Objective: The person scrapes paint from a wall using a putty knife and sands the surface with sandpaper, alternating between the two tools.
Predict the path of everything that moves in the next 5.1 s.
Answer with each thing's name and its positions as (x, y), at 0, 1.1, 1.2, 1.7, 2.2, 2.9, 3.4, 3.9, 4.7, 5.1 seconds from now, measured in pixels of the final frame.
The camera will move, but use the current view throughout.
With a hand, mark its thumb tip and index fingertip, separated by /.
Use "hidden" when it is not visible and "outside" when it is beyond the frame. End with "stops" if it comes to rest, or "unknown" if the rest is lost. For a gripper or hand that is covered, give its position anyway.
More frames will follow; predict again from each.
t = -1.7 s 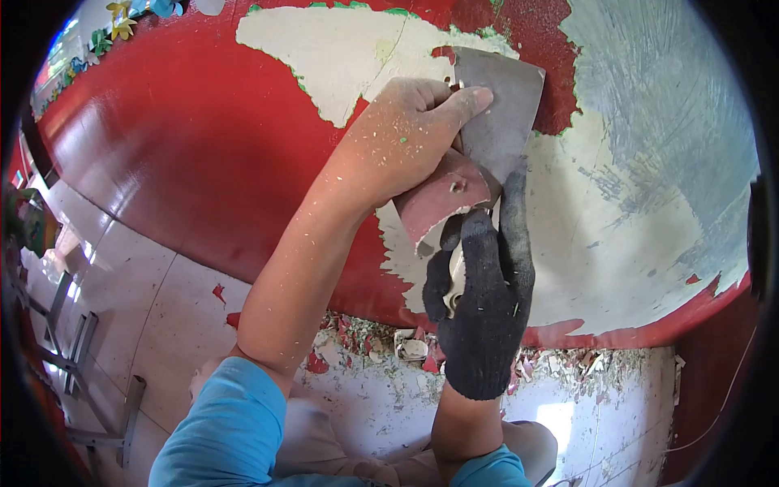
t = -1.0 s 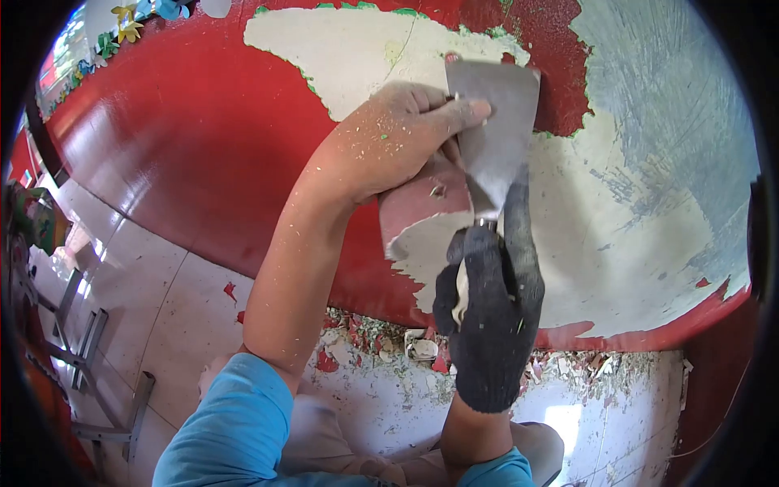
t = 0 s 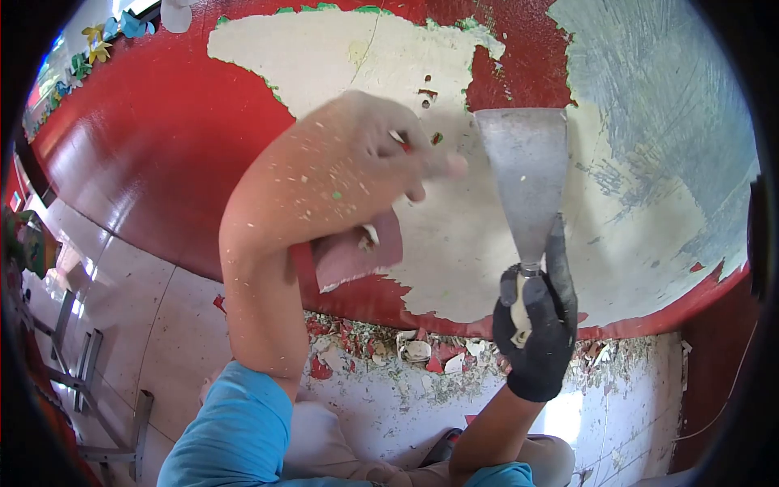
metal putty knife with cream handle: (527, 209) (465, 198) (463, 187) (459, 192) (459, 191) (477, 209) (473, 210) (459, 213) (463, 203) (472, 197)
reddish-brown sandpaper piece: (357, 247) (385, 227) (391, 227) (369, 221) (361, 234) (421, 252) (414, 248) (387, 242) (400, 234) (400, 245)
left hand: (447, 156)/(411, 170) (451, 141)/(433, 175) (450, 133)/(434, 167) (445, 121)/(423, 158) (444, 158)/(418, 177) (475, 165)/(443, 193) (474, 155)/(439, 189) (471, 164)/(435, 184) (470, 158)/(429, 177) (475, 155)/(437, 171)
right hand: (529, 282)/(543, 224) (433, 279)/(463, 230) (435, 283)/(463, 233) (441, 260)/(472, 216) (439, 260)/(474, 216) (435, 293)/(458, 254) (429, 287)/(457, 245) (426, 276)/(458, 235) (432, 266)/(464, 230) (444, 264)/(473, 227)

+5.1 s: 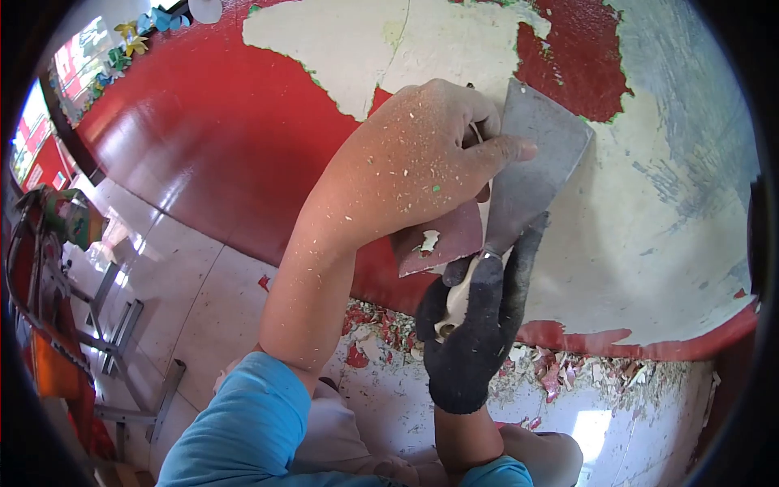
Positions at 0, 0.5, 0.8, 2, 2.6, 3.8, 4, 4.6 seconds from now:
metal putty knife with cream handle: (520, 192) (371, 233) (374, 236) (216, 319) (474, 192) outside outside (156, 461)
right hand: (484, 264)/(521, 226) (428, 393)/(477, 264) (402, 391)/(401, 294) (382, 396)/(317, 321) (559, 352)/(497, 248) outside/(249, 408) outside/(224, 402) outside/(180, 359)

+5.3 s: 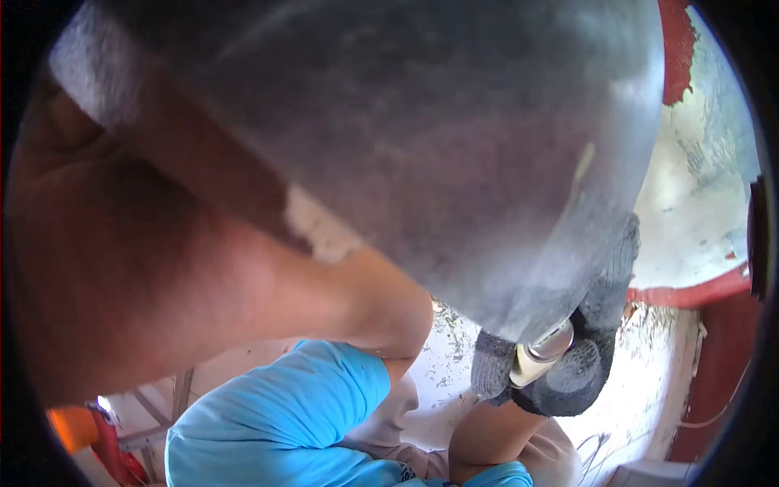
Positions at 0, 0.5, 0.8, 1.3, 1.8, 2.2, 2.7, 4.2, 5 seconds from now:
metal putty knife with cream handle: (499, 195) (602, 220) (707, 244) (661, 195) (616, 179) (621, 180) (625, 174) (622, 189) (624, 187)
reddish-brown sandpaper piece: hidden hidden hidden (623, 131) (571, 191) (579, 193) (587, 192) (568, 194) (576, 197)
right hand: (538, 282)/(529, 167) (614, 427)/(616, 212) (677, 370)/(683, 256) (644, 265)/(657, 210) (581, 242)/(601, 195) (592, 243)/(609, 196) (599, 232)/(614, 193) (606, 241)/(615, 203) (607, 238)/(612, 202)

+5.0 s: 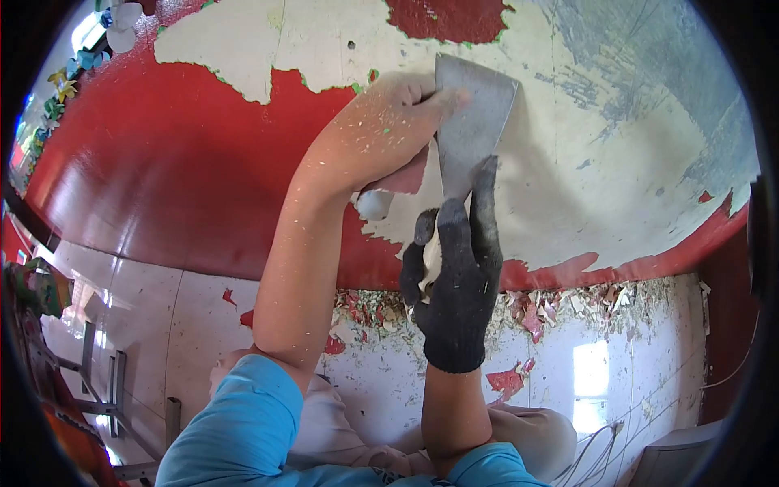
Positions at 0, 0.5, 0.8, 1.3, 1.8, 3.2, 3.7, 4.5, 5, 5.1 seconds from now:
metal putty knife with cream handle: (465, 149) (468, 148) (476, 134) (498, 121) (484, 113) (517, 153) (499, 150) (441, 142) (431, 141) (432, 143)
reddish-brown sandpaper piece: (403, 177) (408, 177) (436, 173) (456, 172) (426, 162) (365, 189) (363, 182) (370, 178) (362, 179) (361, 179)
left hand: (467, 91)/(447, 119) (470, 82)/(447, 118) (474, 72)/(454, 109) (500, 70)/(474, 97) (475, 62)/(460, 93) (416, 78)/(408, 109) (424, 76)/(409, 105) (422, 79)/(408, 114) (417, 80)/(399, 122) (415, 79)/(398, 121)
right hand: (452, 206)/(476, 171) (456, 208)/(481, 172) (461, 198)/(484, 162) (484, 198)/(505, 164) (483, 179)/(498, 143) (521, 221)/(535, 170) (504, 212)/(509, 163) (429, 210)/(439, 159) (418, 214)/(396, 195) (420, 212)/(397, 201)

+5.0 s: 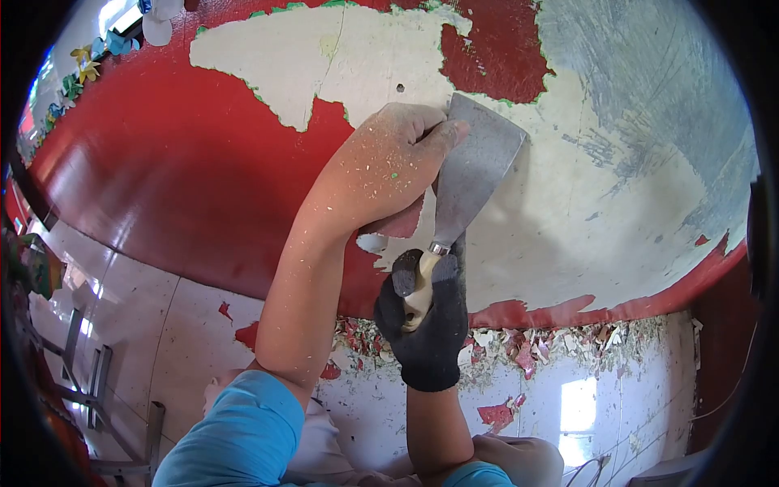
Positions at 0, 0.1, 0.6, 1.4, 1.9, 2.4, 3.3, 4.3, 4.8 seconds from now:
metal putty knife with cream handle: (465, 192) (466, 193) (466, 189) (469, 189) (470, 198) (473, 195) (476, 175) (449, 187) (434, 179)
reddish-brown sandpaper piece: (397, 222) (395, 221) (411, 218) (408, 219) (408, 220) (407, 220) (405, 227) (375, 228) (361, 227)
left hand: (461, 132)/(437, 170) (459, 131)/(435, 168) (464, 120)/(441, 148) (465, 125)/(440, 155) (470, 135)/(443, 162) (471, 135)/(445, 158) (475, 129)/(454, 156) (448, 139)/(421, 158) (431, 126)/(413, 150)
right hand: (445, 260)/(423, 239) (448, 257)/(425, 244) (433, 251)/(424, 225) (453, 253)/(450, 219) (438, 265)/(462, 232) (448, 260)/(444, 234) (448, 247)/(455, 217) (417, 261)/(447, 222) (397, 254)/(438, 216)

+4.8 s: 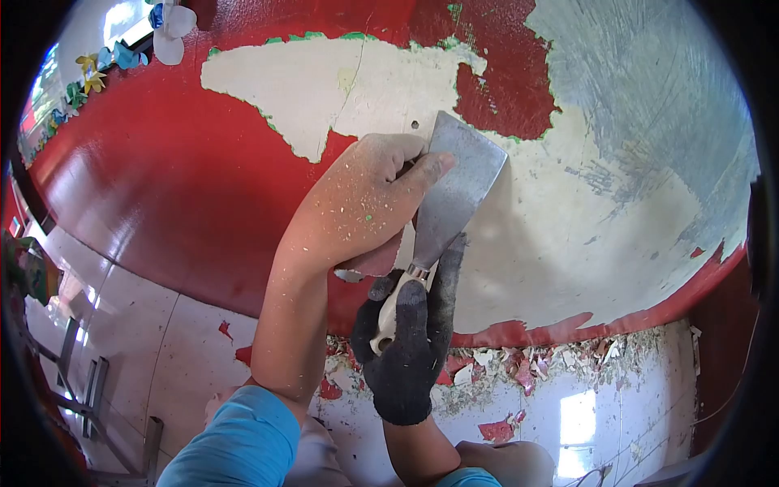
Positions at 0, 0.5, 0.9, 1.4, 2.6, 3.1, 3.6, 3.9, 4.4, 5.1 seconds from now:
metal putty knife with cream handle: (444, 213) (470, 203) (477, 201) (483, 164) (459, 255) (461, 244) (456, 240) (457, 228) (456, 226) (449, 248)
reddish-brown sandpaper piece: (375, 259) (378, 270) (391, 260) (408, 253) (430, 334) (427, 322) (418, 307) (418, 304) (417, 299) (411, 320)
left hand: (444, 163)/(425, 185) (458, 174)/(441, 199) (457, 153)/(444, 175) (464, 130)/(448, 173) (432, 236)/(440, 268) (440, 219)/(441, 252) (445, 207)/(446, 230) (442, 201)/(430, 236) (443, 200)/(426, 233) (436, 222)/(425, 250)
right hand: (410, 286)/(446, 246) (434, 274)/(475, 237) (448, 278)/(482, 231) (437, 262)/(480, 205) (450, 316)/(473, 275) (440, 315)/(468, 275) (439, 305)/(453, 267) (427, 298)/(456, 258) (405, 307)/(432, 269) (406, 311)/(427, 277)

